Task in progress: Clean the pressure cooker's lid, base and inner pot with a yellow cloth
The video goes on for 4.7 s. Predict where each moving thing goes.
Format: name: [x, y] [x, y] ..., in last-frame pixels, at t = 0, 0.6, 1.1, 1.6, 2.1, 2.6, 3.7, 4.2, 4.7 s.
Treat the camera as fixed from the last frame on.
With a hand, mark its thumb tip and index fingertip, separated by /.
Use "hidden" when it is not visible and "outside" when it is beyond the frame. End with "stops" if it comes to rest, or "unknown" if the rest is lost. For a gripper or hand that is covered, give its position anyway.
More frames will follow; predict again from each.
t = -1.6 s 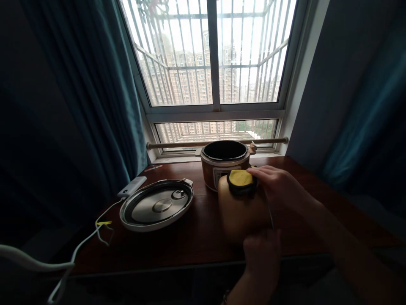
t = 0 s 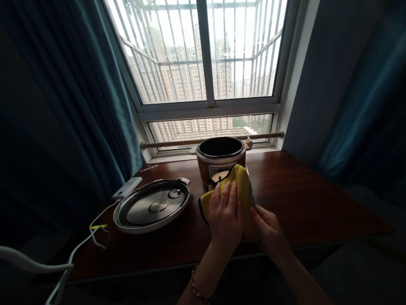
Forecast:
golden inner pot: [244, 212] [234, 208] [233, 204] [231, 200] [231, 202] [238, 209] [234, 206] [238, 206] [236, 203]
yellow cloth: [230, 188] [215, 213] [212, 209] [234, 222] [234, 232] [220, 230] [235, 238] [220, 230] [241, 235]
left hand: [238, 203]/[237, 184] [221, 230]/[212, 211] [215, 221]/[204, 204] [244, 242]/[237, 223] [244, 256]/[238, 237] [225, 246]/[213, 230] [240, 256]/[241, 240] [225, 246]/[216, 232] [247, 251]/[248, 237]
right hand: [251, 209]/[241, 205] [248, 196]/[237, 196] [255, 226]/[248, 224] [255, 224]/[248, 225] [255, 215]/[245, 220] [266, 226]/[253, 218] [258, 226]/[253, 237] [263, 221]/[251, 218] [261, 226]/[257, 238]

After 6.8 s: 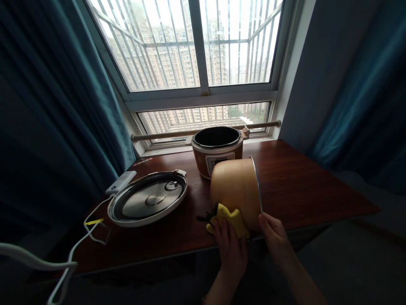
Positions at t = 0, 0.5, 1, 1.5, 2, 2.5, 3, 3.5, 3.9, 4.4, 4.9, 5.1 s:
golden inner pot: [236, 193] [236, 194] [242, 197] [246, 200] [240, 204] [237, 204] [236, 205] [236, 207] [236, 205] [237, 212] stops
yellow cloth: [227, 220] [212, 220] [217, 223] [227, 219] [230, 214] [232, 210] [233, 224] [234, 222] [235, 220] [219, 181] [205, 193] [213, 189]
left hand: [238, 234]/[232, 222] [223, 234]/[208, 223] [227, 234]/[215, 222] [234, 247]/[239, 232] [233, 241]/[239, 221] [236, 236]/[243, 217] [238, 250]/[246, 231] [238, 248]/[246, 230] [237, 245]/[247, 225] [217, 183]/[220, 177] [208, 189]/[213, 188] [213, 192]/[214, 184]
right hand: [256, 216]/[251, 220] [258, 204]/[251, 211] [266, 205]/[259, 206] [287, 216]/[279, 204] [276, 219]/[269, 209] [273, 222]/[261, 214] unknown

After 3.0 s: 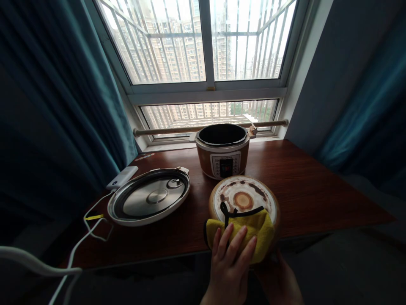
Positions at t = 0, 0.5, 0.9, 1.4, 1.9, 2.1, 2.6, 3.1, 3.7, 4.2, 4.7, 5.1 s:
golden inner pot: [244, 211] [244, 212] [244, 211] [245, 218] [248, 219] [250, 219] [246, 216] [242, 213] [246, 218] [247, 223] [246, 218] [246, 219]
yellow cloth: [241, 230] [241, 229] [242, 226] [225, 182] [209, 195] [219, 191] [258, 222] [252, 219] [262, 190] [223, 188] [249, 176] [272, 191]
left hand: [246, 260]/[255, 240] [246, 259]/[255, 239] [245, 254]/[256, 233] [222, 185]/[226, 178] [213, 190]/[218, 189] [219, 194]/[220, 185] [253, 237]/[252, 207] [215, 214]/[205, 201] [218, 217]/[211, 202] [216, 218]/[208, 202] [218, 217]/[211, 202] [218, 217]/[211, 202]

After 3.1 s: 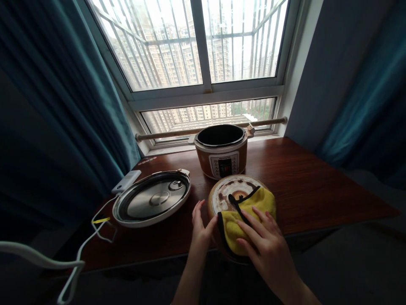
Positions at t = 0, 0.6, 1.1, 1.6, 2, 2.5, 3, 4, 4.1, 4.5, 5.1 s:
golden inner pot: [241, 212] [245, 217] [246, 221] [245, 217] [245, 217] [242, 217] [242, 214] [240, 210] [243, 211] [243, 209] [243, 213]
yellow cloth: [249, 217] [260, 188] [221, 188] [247, 176] [270, 189] [268, 209] [264, 218] [254, 213] [240, 216] [233, 214] [226, 222]
left hand: [214, 214]/[204, 202] [218, 217]/[211, 202] [216, 217]/[207, 202] [217, 216]/[210, 202] [217, 216]/[211, 202] [218, 215]/[211, 202] [217, 216]/[210, 202] [216, 216]/[209, 202] [217, 217]/[209, 202] [215, 229]/[209, 208] [231, 244]/[217, 223]
right hand: [241, 239]/[236, 221] [262, 186]/[258, 182] [220, 205]/[210, 195] [242, 172]/[240, 176] [271, 189]/[263, 182] [260, 231]/[250, 216] [261, 250]/[250, 243] [244, 241]/[234, 224] [233, 248]/[221, 237] [236, 250]/[225, 250] [268, 220]/[273, 199]

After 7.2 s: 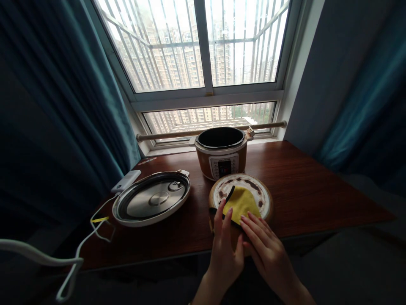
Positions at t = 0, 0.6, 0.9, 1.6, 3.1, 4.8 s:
golden inner pot: [242, 210] [242, 210] [241, 214] [243, 214] [258, 202] [330, 182]
yellow cloth: [239, 207] [272, 210] [264, 254] [263, 257] [298, 232] [327, 151]
left hand: [238, 236]/[233, 211] [230, 263]/[230, 263] [227, 264]/[229, 254] [233, 287]/[235, 259] [224, 196]/[229, 192] [317, 190]/[314, 195]
right hand: [248, 243]/[240, 225] [286, 212]/[281, 213] [274, 266]/[275, 256] [263, 270]/[261, 261] [292, 240]/[294, 236] [329, 154]/[329, 152]

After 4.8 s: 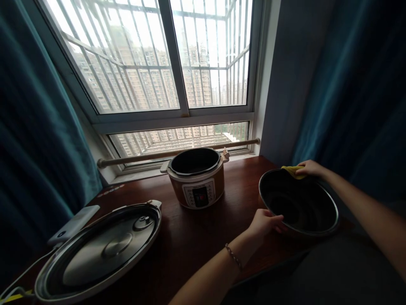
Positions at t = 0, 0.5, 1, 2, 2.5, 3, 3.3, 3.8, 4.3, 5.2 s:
golden inner pot: [298, 203] [285, 205] [277, 209] [278, 215] stops
yellow cloth: [293, 171] [281, 174] [272, 178] [227, 222] [206, 281] [217, 283] [223, 284] [211, 264] [166, 302] [131, 287]
round pressure cooker lid: [105, 250] [105, 250] [105, 250] [105, 250] [106, 252] [106, 269] [120, 296] [176, 281] [179, 274] [180, 279]
left hand: [287, 217]/[285, 222] [277, 218]/[274, 225] [267, 221]/[264, 228] [140, 292]/[145, 284] [97, 284]/[92, 288] outside outside outside outside outside
right hand: [295, 174]/[294, 172] [280, 177]/[280, 175] [274, 180]/[272, 177] [238, 223]/[236, 215] outside/[223, 279] unknown

